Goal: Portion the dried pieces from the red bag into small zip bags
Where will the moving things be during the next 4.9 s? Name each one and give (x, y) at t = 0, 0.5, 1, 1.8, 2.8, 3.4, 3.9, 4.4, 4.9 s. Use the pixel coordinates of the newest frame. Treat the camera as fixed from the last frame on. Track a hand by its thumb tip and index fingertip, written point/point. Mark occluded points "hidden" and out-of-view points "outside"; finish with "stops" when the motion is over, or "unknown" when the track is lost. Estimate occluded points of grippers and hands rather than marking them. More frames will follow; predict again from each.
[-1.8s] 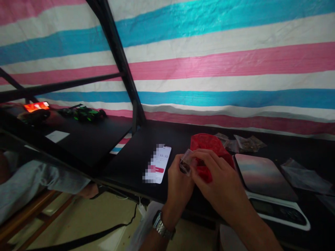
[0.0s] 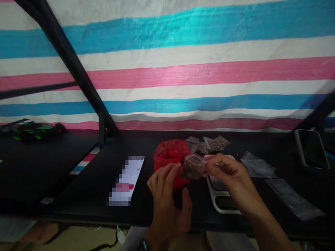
small zip bag of dried pieces: (194, 167) (195, 178) (227, 168) (223, 170) (222, 169) (228, 167) (217, 171) (185, 172) (190, 176)
red plastic bag: (171, 159) (171, 159) (171, 159) (171, 159) (171, 159) (175, 161) (179, 159) (176, 160) (176, 160)
left hand: (180, 184)/(179, 165) (186, 174)/(197, 169) (189, 181)/(198, 182) (189, 208)/(197, 206) (184, 196)/(194, 196) (172, 180)/(173, 179) (162, 174)/(167, 168) unknown
right hand: (204, 163)/(206, 169) (205, 176)/(209, 187) (236, 160)/(238, 167) (251, 149)/(245, 151) (228, 155)/(224, 157) (236, 156)/(232, 156) (225, 157)/(221, 158) (183, 155)/(183, 149) (182, 161)/(184, 158)

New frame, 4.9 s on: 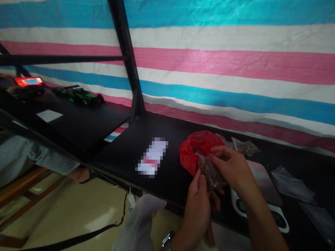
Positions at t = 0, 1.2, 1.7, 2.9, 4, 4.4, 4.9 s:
small zip bag of dried pieces: (210, 171) (213, 166) (249, 176) (249, 176) (210, 161) (210, 164) (211, 171)
red plastic bag: (199, 150) (199, 150) (199, 150) (199, 150) (192, 150) stops
left hand: (208, 169)/(203, 165) (207, 176)/(209, 156) (222, 192)/(235, 179) (220, 207)/(234, 203) (184, 165)/(184, 150) (203, 169)/(197, 160) (209, 178)/(201, 166)
right hand: (209, 154)/(210, 152) (227, 158)/(228, 153) (274, 168)/(272, 166) (276, 167)/(267, 166) (211, 141)/(205, 137) (208, 147)/(203, 143) (202, 153)/(198, 150)

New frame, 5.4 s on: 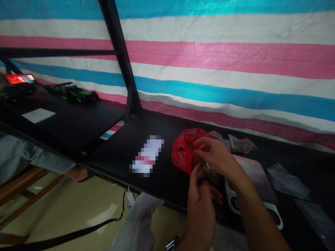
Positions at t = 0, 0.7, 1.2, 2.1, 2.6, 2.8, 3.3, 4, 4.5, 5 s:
small zip bag of dried pieces: (207, 169) (207, 168) (208, 167) (259, 177) (256, 178) (256, 178) (256, 178) (221, 174) (205, 170) (210, 167)
left hand: (205, 177)/(198, 165) (204, 178)/(197, 166) (206, 181)/(196, 163) (225, 188)/(233, 172) (222, 193)/(236, 187) (228, 195)/(244, 193) (217, 192)/(230, 191) (217, 165)/(216, 167) (203, 167)/(213, 174) (203, 165)/(204, 159)
right hand: (196, 151)/(192, 147) (199, 149)/(195, 145) (201, 148)/(197, 145) (267, 158)/(265, 150) (270, 154)/(263, 151) (277, 156)/(269, 154) (265, 156)/(258, 157) (227, 154)/(223, 147) (200, 153)/(196, 156) (210, 154)/(210, 154)

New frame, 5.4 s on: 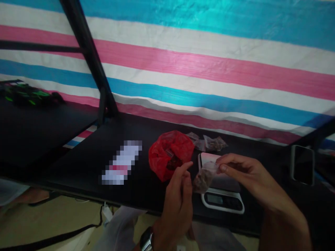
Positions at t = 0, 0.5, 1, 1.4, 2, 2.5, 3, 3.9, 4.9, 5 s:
small zip bag of dried pieces: (205, 177) (216, 169) (216, 169) (216, 169) (205, 176) (158, 175) (155, 170) (164, 170) (163, 167) (159, 166)
small clear scoop cup: (170, 155) (170, 155) (170, 155) (170, 155) (170, 155) (169, 156) (171, 161) (172, 166) (175, 152) (173, 150)
left hand: (186, 176)/(191, 164) (183, 179)/(191, 178) (181, 187)/(190, 187) (186, 182)/(188, 191) (199, 192)/(191, 169) (171, 168)/(168, 170) (161, 167)/(160, 168) (167, 164)/(167, 162) (168, 160)/(165, 159) (165, 159)/(162, 158)
right hand: (217, 164)/(217, 168) (237, 155)/(231, 154) (241, 153)/(233, 153) (233, 154)/(226, 156) (214, 163)/(212, 164) (169, 153)/(166, 152) (179, 163)/(169, 158) (175, 168)/(161, 160) (176, 157)/(171, 148) (175, 154)/(171, 146)

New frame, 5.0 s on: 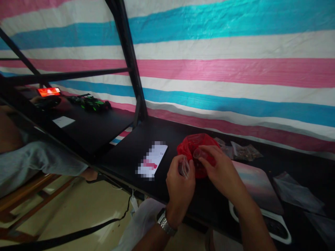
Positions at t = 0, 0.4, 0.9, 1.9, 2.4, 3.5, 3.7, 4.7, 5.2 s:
small zip bag of dried pieces: (184, 167) (205, 191) (233, 183) (248, 181) (249, 179) (217, 164) (216, 163) (267, 157) (257, 155)
left hand: (191, 161)/(188, 160) (220, 186)/(207, 178) (237, 193)/(235, 188) (214, 202)/(227, 204) (197, 197)/(207, 198) (218, 154)/(216, 157) (216, 153)/(216, 156) (204, 157)/(212, 155) (202, 153)/(209, 156)
right hand: (201, 157)/(197, 149) (216, 177)/(210, 177) (251, 170)/(248, 167) (274, 163)/(265, 164) (261, 165)/(254, 163) (228, 150)/(230, 144) (220, 152)/(223, 147) (276, 147)/(282, 146) (290, 172)/(292, 172)

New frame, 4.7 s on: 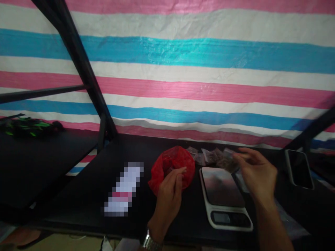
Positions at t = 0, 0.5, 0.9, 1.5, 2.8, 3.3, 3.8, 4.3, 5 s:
empty clear zip bag: (253, 181) (253, 181) (251, 174) (214, 190) (156, 184) (153, 183) (155, 182) (158, 180) (149, 180)
small clear scoop cup: (173, 172) (173, 172) (173, 172) (173, 172) (173, 176) (174, 177) (176, 179) (175, 181) (174, 177)
left hand: (179, 174)/(186, 169) (176, 170)/(183, 171) (186, 175)/(192, 179) (204, 192)/(208, 178) (160, 187)/(161, 182) (160, 184)/(156, 179) (165, 179)/(159, 177) (166, 179)/(162, 176) (155, 175)/(153, 172)
right hand: (231, 152)/(235, 150) (244, 168)/(245, 168) (244, 180)/(246, 178) (209, 185)/(203, 173) (173, 178)/(167, 173) (184, 177)/(179, 169) (179, 183)/(174, 176) (176, 184)/(172, 178) (177, 177)/(174, 173)

